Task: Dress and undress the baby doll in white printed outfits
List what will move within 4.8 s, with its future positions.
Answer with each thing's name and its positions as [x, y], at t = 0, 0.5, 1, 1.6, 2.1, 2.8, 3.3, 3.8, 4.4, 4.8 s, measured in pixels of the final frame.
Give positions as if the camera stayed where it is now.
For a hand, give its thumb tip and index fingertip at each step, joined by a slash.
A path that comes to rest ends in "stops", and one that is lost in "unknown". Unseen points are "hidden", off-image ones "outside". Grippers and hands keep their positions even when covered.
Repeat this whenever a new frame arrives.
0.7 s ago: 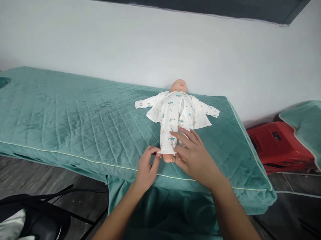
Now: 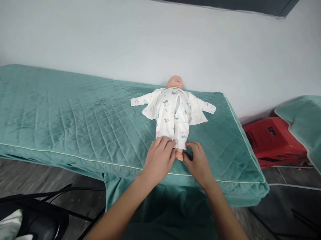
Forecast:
white printed baby pants: [173, 120] [174, 120] [173, 121] [172, 122] [172, 121] [172, 122] [172, 126] stops
left hand: [172, 150]/[176, 146] [175, 148]/[179, 147] [173, 157]/[177, 151] [168, 159]/[169, 151] [166, 157]/[165, 159] [159, 159]/[160, 158] [155, 126]/[157, 120] [166, 123]/[169, 118] [166, 121]/[166, 122] [157, 125]/[162, 127]
right hand: [186, 152]/[185, 146] [190, 152]/[187, 152] [186, 159]/[184, 158] [188, 157]/[188, 155] [171, 154]/[168, 150] [171, 158]/[167, 156] [189, 128]/[183, 124] [180, 125]/[177, 121] [181, 128]/[178, 119] [183, 127]/[181, 122]

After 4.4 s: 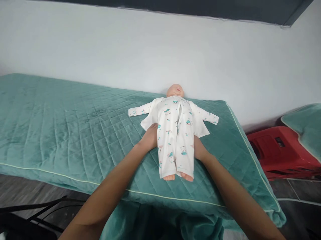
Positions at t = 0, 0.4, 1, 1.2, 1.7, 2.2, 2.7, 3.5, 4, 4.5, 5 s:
white printed baby pants: [176, 139] [170, 157] stops
white printed baby shirt: [175, 108] [175, 108] [174, 110] [174, 110] [174, 111] [174, 115] [174, 120] [174, 125] stops
left hand: [165, 134]/[166, 134] [155, 139]/[161, 141] [151, 135]/[155, 133] [145, 128]/[143, 123] [143, 125]/[141, 128] [174, 136]/[173, 137] [171, 107]/[175, 102] [174, 99]/[173, 98] [176, 96]/[176, 97] [173, 101]/[174, 99] [175, 100]/[175, 97]
right hand: [181, 142]/[178, 132] [183, 140]/[181, 135] [197, 133]/[195, 134] [203, 127]/[203, 127] [211, 123]/[209, 123] [184, 123]/[182, 120] [184, 105]/[180, 102] [180, 97]/[180, 99] [178, 96]/[177, 97] [172, 102]/[174, 100] [172, 104]/[175, 100]

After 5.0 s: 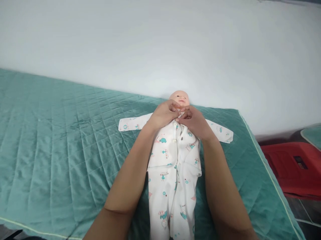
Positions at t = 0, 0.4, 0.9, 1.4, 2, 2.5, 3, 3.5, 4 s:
left hand: [181, 114]/[181, 109] [175, 113]/[184, 112] [172, 116]/[179, 113] [176, 127]/[179, 125] [182, 127]/[183, 128] [183, 128]/[178, 128] [180, 129]/[180, 126] [177, 126]/[179, 124] [177, 127]/[177, 124]
right hand: [176, 120]/[180, 113] [178, 118]/[182, 113] [184, 125]/[184, 119] [182, 131]/[186, 128] [185, 131]/[184, 128] [177, 135]/[181, 126] [176, 137]/[178, 123] [177, 137]/[178, 124] [185, 131]/[178, 128]

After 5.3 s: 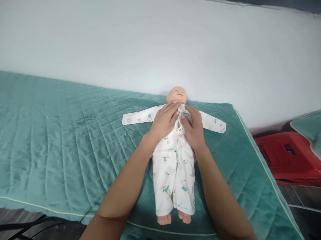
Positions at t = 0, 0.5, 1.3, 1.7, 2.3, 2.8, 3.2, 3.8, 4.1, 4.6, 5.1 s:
left hand: [179, 112]/[183, 105] [177, 113]/[179, 105] [177, 113]/[182, 107] [175, 121]/[178, 118] [178, 132]/[177, 133] [182, 132]/[178, 133] [180, 132]/[178, 133] [180, 132]/[178, 133] [182, 133]/[177, 134] [184, 134]/[178, 134] [180, 133]/[176, 131]
right hand: [184, 117]/[183, 108] [179, 110]/[175, 107] [181, 110]/[179, 105] [187, 128]/[186, 126] [185, 133]/[185, 133] [185, 132]/[185, 131] [183, 136]/[181, 132] [180, 137]/[182, 132] [178, 139]/[180, 132] [173, 142]/[177, 130] [173, 143]/[177, 127]

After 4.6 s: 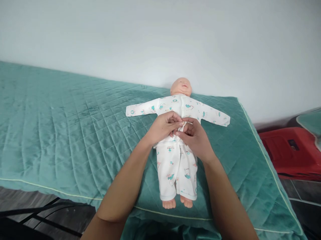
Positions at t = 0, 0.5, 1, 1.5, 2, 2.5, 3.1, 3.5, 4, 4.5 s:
white printed baby shirt: [178, 118] [178, 118] [177, 118] [178, 118] [178, 118] [178, 117] [178, 118] [178, 118] [179, 123] [180, 125]
left hand: [187, 124]/[181, 124] [184, 123]/[179, 122] [182, 125]/[180, 123] [180, 126]/[183, 126] [180, 125]/[183, 127] [179, 124]/[180, 130] [182, 123]/[179, 122] [178, 118]/[178, 117] [157, 142]/[161, 139] [157, 147]/[161, 141]
right hand: [176, 132]/[181, 121] [177, 133]/[181, 118] [177, 134]/[181, 119] [177, 135]/[179, 119] [177, 136]/[180, 118] [178, 137]/[178, 118] [179, 138]/[178, 117] [192, 127]/[192, 119] [188, 144]/[185, 145] [182, 146]/[180, 139]

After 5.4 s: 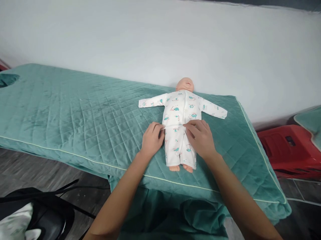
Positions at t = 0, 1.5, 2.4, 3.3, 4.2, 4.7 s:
left hand: [162, 131]/[164, 129] [163, 170]/[165, 165] [181, 167]/[183, 165] [175, 171]/[173, 162] [170, 172]/[176, 170] [170, 172]/[175, 170]
right hand: [189, 129]/[183, 128] [185, 172]/[181, 167] [199, 172]/[197, 171] [193, 175]/[193, 164] stops

